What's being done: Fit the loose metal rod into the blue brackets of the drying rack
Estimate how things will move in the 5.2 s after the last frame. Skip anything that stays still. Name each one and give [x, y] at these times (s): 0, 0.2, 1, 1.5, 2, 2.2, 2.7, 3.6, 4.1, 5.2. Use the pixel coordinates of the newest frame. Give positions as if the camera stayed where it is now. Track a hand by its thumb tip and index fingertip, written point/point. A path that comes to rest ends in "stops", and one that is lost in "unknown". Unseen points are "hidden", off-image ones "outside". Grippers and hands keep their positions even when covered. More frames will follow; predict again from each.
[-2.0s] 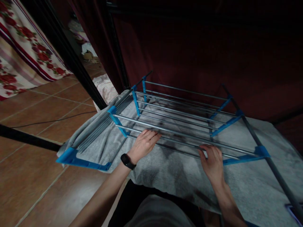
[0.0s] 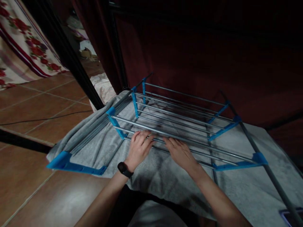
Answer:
metal rod: [170, 143] [172, 143] [172, 146] [173, 142] [173, 141] [172, 142] [171, 143] [167, 145] [164, 142] [167, 140]
left hand: [151, 143]/[154, 138] [123, 135]/[122, 133] [107, 118]/[119, 125] [111, 119]/[117, 124] [112, 118]/[119, 123] [111, 119]/[119, 124] [110, 119]/[119, 125] [113, 130]/[115, 126] [149, 151]/[155, 141] [180, 146]/[184, 145]
right hand: [168, 146]/[162, 140] [169, 146]/[163, 141] [131, 138]/[130, 131] [128, 135]/[124, 132] [129, 133]/[125, 131] [129, 133]/[126, 132] [128, 133]/[126, 131] [128, 136]/[128, 128] [182, 155]/[177, 148] [231, 161]/[231, 163]

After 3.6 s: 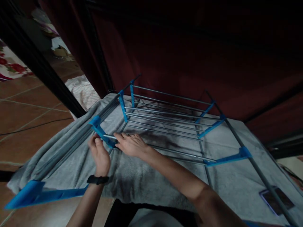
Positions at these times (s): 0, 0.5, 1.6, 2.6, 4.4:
left hand: [96, 140]/[98, 136] [140, 159]/[145, 149] [171, 149]/[176, 147] [170, 148]/[176, 146] [162, 126]/[169, 126]
right hand: [115, 146]/[114, 136] [175, 158]/[169, 152] [219, 157]/[219, 157] [220, 157]/[219, 159] [206, 167]/[212, 162]

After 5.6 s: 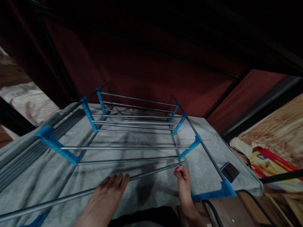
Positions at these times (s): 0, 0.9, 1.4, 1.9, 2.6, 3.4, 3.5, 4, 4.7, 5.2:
metal rod: [114, 183] [131, 174] stops
metal rod: hidden [138, 119] [139, 113] [140, 113] [141, 113] [137, 111] stops
left hand: [113, 190]/[129, 177] [89, 127]/[90, 125] [92, 110]/[91, 108] [91, 109]/[92, 107] [91, 110]/[92, 107] [103, 111]/[102, 106] [110, 111]/[112, 103] [117, 109]/[119, 107] [117, 109]/[119, 109] [116, 109]/[118, 111]
right hand: [175, 170]/[176, 172] [126, 118]/[123, 116] [123, 113]/[120, 112] [122, 112]/[120, 111] [122, 112]/[118, 110] [121, 112]/[118, 110] [121, 111]/[118, 109] [125, 110]/[123, 105] [182, 111]/[183, 112] [181, 115]/[182, 114]

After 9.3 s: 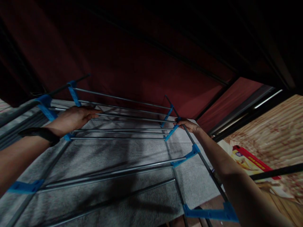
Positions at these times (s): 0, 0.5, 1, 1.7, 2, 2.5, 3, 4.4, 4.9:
right hand: [177, 125]/[176, 120] [177, 122]/[177, 120] [177, 123]/[177, 120] [177, 126]/[175, 123] [177, 126]/[174, 121] [180, 122]/[178, 123] [178, 122]/[176, 121] [170, 124]/[170, 126] [170, 124]/[170, 128]

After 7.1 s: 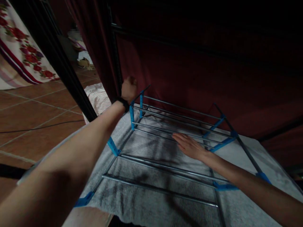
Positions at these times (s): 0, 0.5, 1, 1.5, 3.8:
right hand: [179, 144]/[171, 137] [166, 132]/[161, 129] [168, 131]/[161, 129] [162, 129]/[160, 127] [135, 119]/[134, 118]

